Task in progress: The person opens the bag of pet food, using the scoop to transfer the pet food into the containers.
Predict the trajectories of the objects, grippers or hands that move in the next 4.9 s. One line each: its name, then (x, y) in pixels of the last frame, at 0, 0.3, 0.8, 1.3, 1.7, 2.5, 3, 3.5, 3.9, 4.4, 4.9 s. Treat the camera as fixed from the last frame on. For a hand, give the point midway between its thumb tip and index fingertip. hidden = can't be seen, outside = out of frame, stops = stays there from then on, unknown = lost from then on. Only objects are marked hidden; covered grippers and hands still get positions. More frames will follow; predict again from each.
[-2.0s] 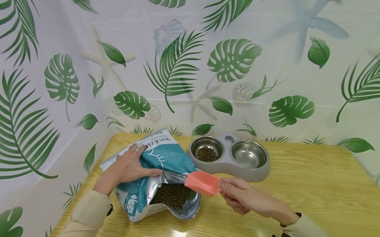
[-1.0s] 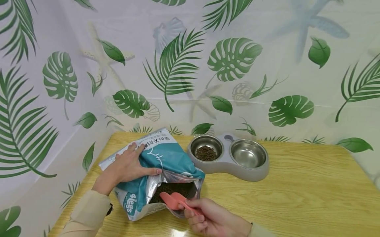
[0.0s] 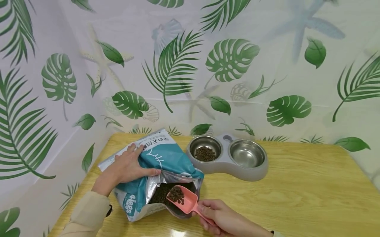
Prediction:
pink plastic scoop: (186, 201) (190, 182) (213, 156) (219, 150) (215, 143) (216, 148) (195, 203) (188, 194) (185, 195) (184, 202) (187, 202)
right hand: (200, 203) (205, 186) (221, 162) (227, 154) (222, 150) (226, 156) (211, 199) (204, 201) (199, 201) (196, 202) (200, 201)

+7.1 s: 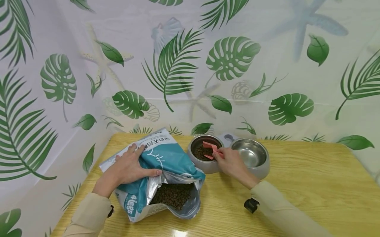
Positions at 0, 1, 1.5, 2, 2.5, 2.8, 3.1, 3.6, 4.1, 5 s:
pink plastic scoop: (211, 150) (221, 142) (211, 174) (192, 202) (184, 202) (178, 198) (176, 199) (184, 199) (197, 173) (219, 145)
right hand: (220, 153) (229, 148) (227, 173) (207, 199) (193, 201) (188, 198) (190, 199) (201, 199) (211, 176) (226, 148)

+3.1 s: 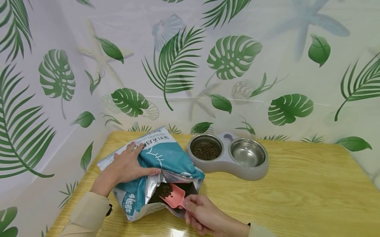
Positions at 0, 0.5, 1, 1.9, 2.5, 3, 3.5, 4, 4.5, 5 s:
pink plastic scoop: (175, 197) (183, 198) (196, 172) (218, 145) (216, 140) (218, 149) (205, 185) (191, 205) (178, 204) (175, 201)
right hand: (189, 198) (199, 199) (211, 175) (225, 148) (224, 147) (229, 156) (225, 185) (203, 203) (188, 198) (181, 199)

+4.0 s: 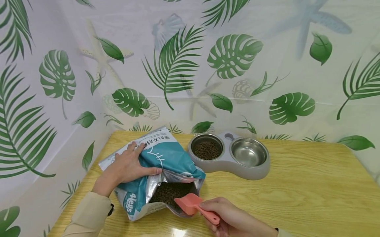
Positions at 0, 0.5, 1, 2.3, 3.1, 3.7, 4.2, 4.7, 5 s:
pink plastic scoop: (192, 205) (179, 204) (176, 200) (200, 164) (218, 143) (224, 139) (205, 190) (186, 196) (187, 194)
right hand: (204, 202) (189, 198) (182, 199) (213, 171) (227, 147) (232, 146) (222, 189) (200, 203) (199, 206)

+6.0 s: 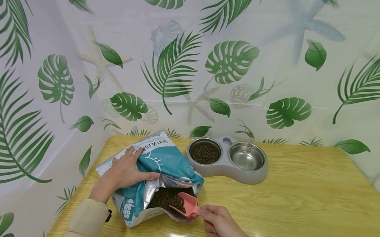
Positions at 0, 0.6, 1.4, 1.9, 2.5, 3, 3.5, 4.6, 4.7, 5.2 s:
pink plastic scoop: (188, 206) (187, 184) (220, 152) (216, 150) (216, 148) (220, 143) (207, 183) (179, 208) (178, 206) (172, 202)
right hand: (203, 205) (208, 190) (228, 154) (221, 152) (223, 153) (229, 150) (225, 185) (190, 206) (189, 205) (185, 203)

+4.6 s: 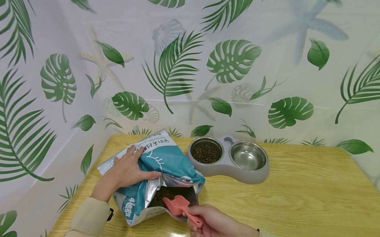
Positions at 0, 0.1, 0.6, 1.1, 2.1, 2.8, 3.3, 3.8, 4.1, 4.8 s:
pink plastic scoop: (180, 207) (179, 205) (173, 201) (181, 205) (234, 154) (261, 149) (249, 150) (196, 199) (184, 200) (186, 204)
right hand: (191, 205) (190, 204) (186, 203) (198, 207) (246, 160) (268, 156) (257, 158) (217, 198) (201, 204) (199, 203)

